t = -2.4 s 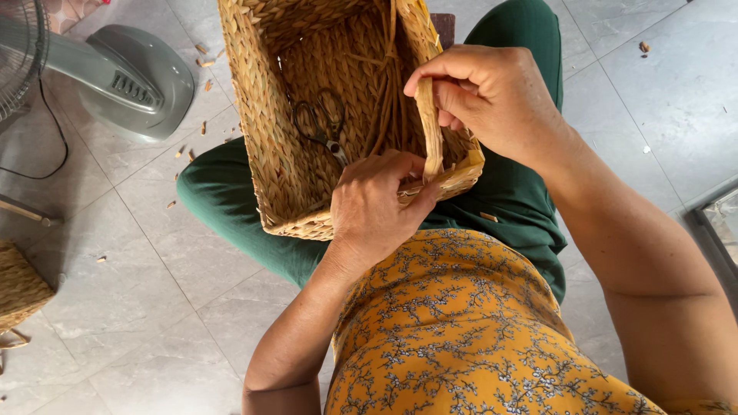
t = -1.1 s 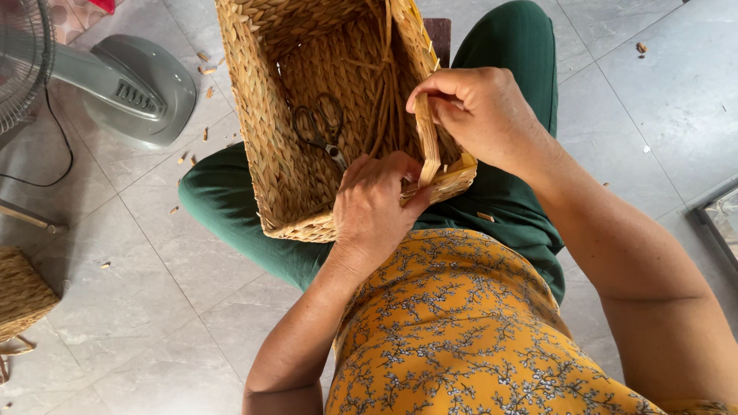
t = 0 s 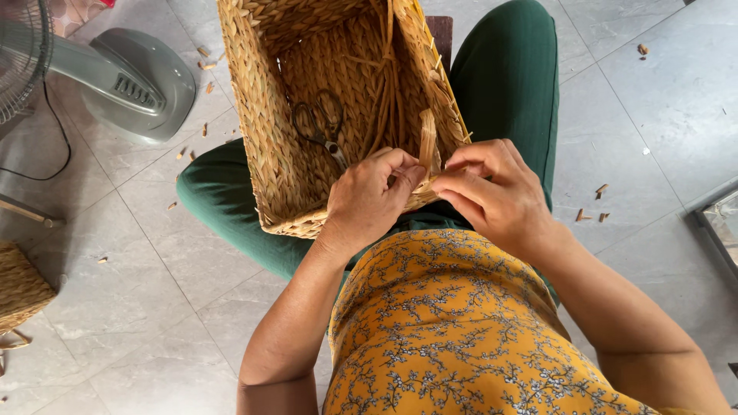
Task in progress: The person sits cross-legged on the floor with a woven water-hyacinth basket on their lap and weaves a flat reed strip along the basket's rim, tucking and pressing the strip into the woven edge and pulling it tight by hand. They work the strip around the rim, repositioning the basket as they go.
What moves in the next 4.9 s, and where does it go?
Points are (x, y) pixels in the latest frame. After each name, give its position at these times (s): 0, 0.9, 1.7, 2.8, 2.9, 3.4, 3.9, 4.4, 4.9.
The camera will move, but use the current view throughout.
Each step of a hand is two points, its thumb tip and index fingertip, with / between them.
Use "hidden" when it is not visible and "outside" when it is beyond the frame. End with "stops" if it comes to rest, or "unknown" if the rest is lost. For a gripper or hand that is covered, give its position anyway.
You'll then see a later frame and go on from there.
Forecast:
flat reed strip: (428, 136) (562, 226) (422, 70) (445, 128) (444, 127) (432, 133) (423, 123) (496, 231) (547, 204)
left hand: (422, 170)/(417, 173) (429, 171)/(416, 168) (429, 184)/(427, 172) (447, 183)/(431, 174) (445, 185)/(427, 174) (434, 181)/(429, 168) (428, 165)/(418, 169) (434, 163)/(426, 170) (432, 179)/(426, 168)
right hand: (438, 192)/(437, 180) (511, 214)/(498, 211) (419, 63)/outside (449, 96)/(433, 93) (447, 100)/(431, 97) (443, 119)/(444, 113) (447, 187)/(449, 178) (521, 233)/(516, 215) (516, 199)/(509, 197)

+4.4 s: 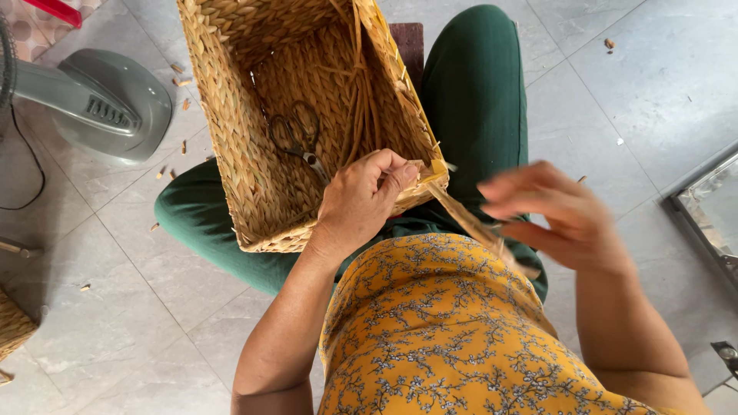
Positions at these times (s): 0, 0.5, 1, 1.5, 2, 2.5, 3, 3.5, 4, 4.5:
woven water-hyacinth basket: (311, 118) (311, 118) (312, 118) (318, 100) (286, 123) (265, 133) (266, 137) (262, 139) (260, 141) (262, 147)
flat reed strip: (479, 231) (525, 200) (462, 261) (418, 104) (392, 140) (404, 166) (401, 173) (406, 181) (504, 317) (560, 254)
left hand: (414, 168)/(407, 175) (413, 184)/(406, 174) (418, 188)/(418, 173) (419, 182)/(405, 173) (400, 206)/(379, 199) (415, 230)/(392, 214) (416, 234)/(388, 215) (418, 222)/(404, 217) (428, 220)/(404, 225) (430, 235)/(410, 220)
right hand: (503, 230)/(496, 214) (496, 197)/(488, 196) (418, 240)/(412, 224) (421, 85)/(409, 72) (405, 125)/(384, 112) (409, 136)/(391, 125) (415, 156)/(394, 146) (468, 226)/(459, 204) (571, 385)/(559, 377) (544, 262)/(516, 265)

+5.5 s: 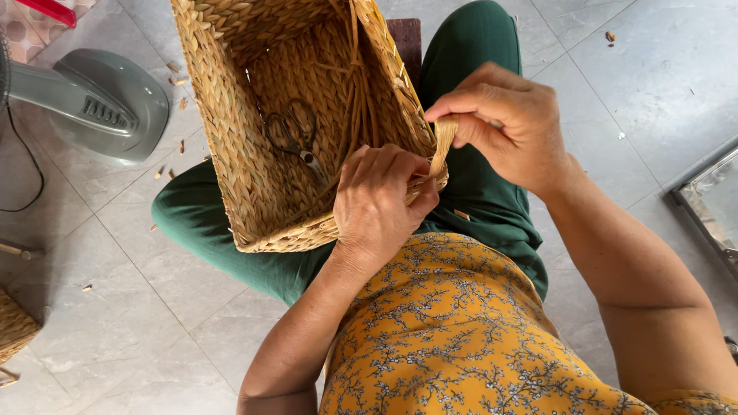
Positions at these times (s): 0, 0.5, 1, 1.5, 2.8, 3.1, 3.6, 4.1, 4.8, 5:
woven water-hyacinth basket: (304, 115) (304, 115) (305, 116) (308, 117) (303, 104) (246, 97) (322, 121) (338, 74) (356, 116) (356, 113)
flat reed strip: (444, 136) (430, 138) (429, 157) (502, 197) (404, 94) (275, 122) (176, 205) (93, 111) (224, 181) (231, 183)
left hand: (427, 179)/(417, 172) (424, 183)/(410, 167) (436, 176)/(418, 172) (430, 171)/(412, 175) (445, 164)/(418, 177) (340, 176)/(316, 206) (243, 294)/(237, 302) (108, 157)/(152, 168) (177, 211)/(200, 211) (180, 214)/(200, 214)
right hand: (444, 113)/(434, 108) (432, 120)/(414, 116) (461, 155)/(453, 135) (555, 207)/(552, 209) (410, 68)/(395, 48) outside outside (557, 14)/outside (527, 126)/(541, 103) (549, 104)/(549, 96)

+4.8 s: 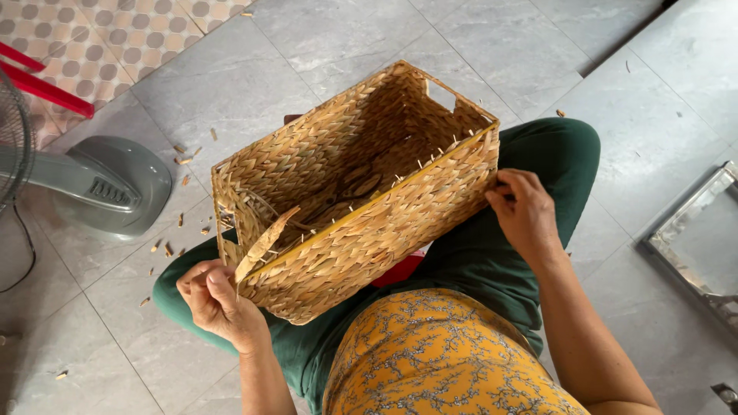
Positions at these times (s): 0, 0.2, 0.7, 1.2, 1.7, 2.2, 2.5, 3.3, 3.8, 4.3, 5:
woven water-hyacinth basket: (355, 190) (355, 188) (352, 186) (353, 180) (356, 174) (357, 174) (358, 174) (360, 177) stops
flat reed strip: (263, 243) (271, 244) (288, 245) stops
left hand: (210, 273)/(226, 273) (212, 276)/(226, 276) (213, 268)/(219, 272) (453, 153)/(447, 134) (460, 151)/(452, 147) (461, 151)/(448, 149) (460, 152)/(447, 150) (436, 137)/(452, 147) (447, 146)/(458, 140) (449, 144)/(451, 140) (456, 162)/(450, 141)
right hand: (489, 191)/(497, 173) (502, 174)/(501, 169) (482, 147)/(481, 148) (477, 148)/(473, 148) (469, 160)/(472, 152) (470, 165)/(474, 156) (468, 157)/(472, 147) (464, 148)/(474, 146) (462, 145)/(478, 144) (485, 133)/(478, 124) (466, 140)/(463, 130)

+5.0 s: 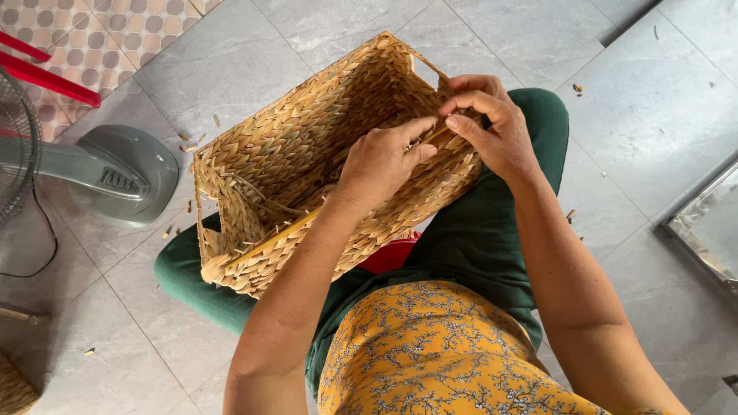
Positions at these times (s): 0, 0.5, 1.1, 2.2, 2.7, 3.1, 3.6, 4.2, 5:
woven water-hyacinth basket: (337, 167) (337, 170) (340, 171) (339, 166) (315, 173) (307, 173) (298, 175) (303, 172) (297, 178)
flat reed strip: (213, 269) (213, 269) (213, 269) (213, 269) (189, 264) (202, 230) (168, 259) (157, 274) (178, 255)
left hand: (436, 149)/(432, 124) (451, 142)/(443, 111) (461, 135)/(469, 102) (240, 276)/(216, 262) (237, 256)/(230, 253) (238, 254)/(232, 254) (245, 252)/(226, 252) (251, 249)/(227, 251) (226, 268)/(217, 254)
right hand: (448, 123)/(447, 111) (476, 119)/(470, 85) (483, 124)/(479, 88) (407, 169)/(406, 154) (236, 230)/(213, 218) (254, 259)/(231, 254) (232, 208)/(217, 209) (207, 236)/(199, 230) (244, 212)/(236, 210)

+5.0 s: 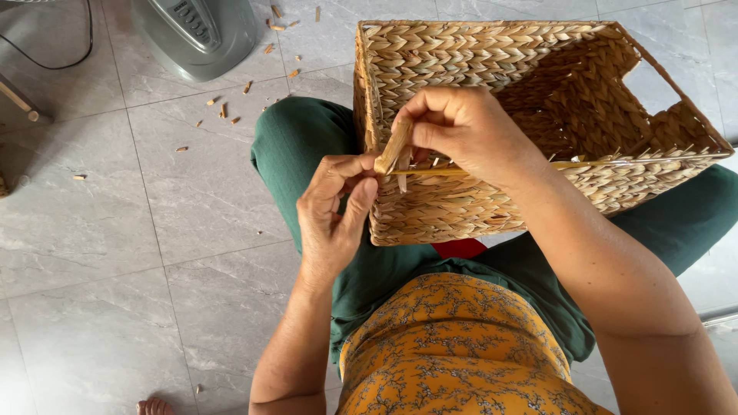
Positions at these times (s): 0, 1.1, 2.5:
flat reed strip: (395, 144) (396, 218) (397, 108)
left hand: (375, 181)/(374, 162) (378, 177)/(377, 161) (394, 164)/(390, 160)
right hand: (408, 132)/(398, 125) (405, 288)/(406, 278) (399, 117)/(391, 105)

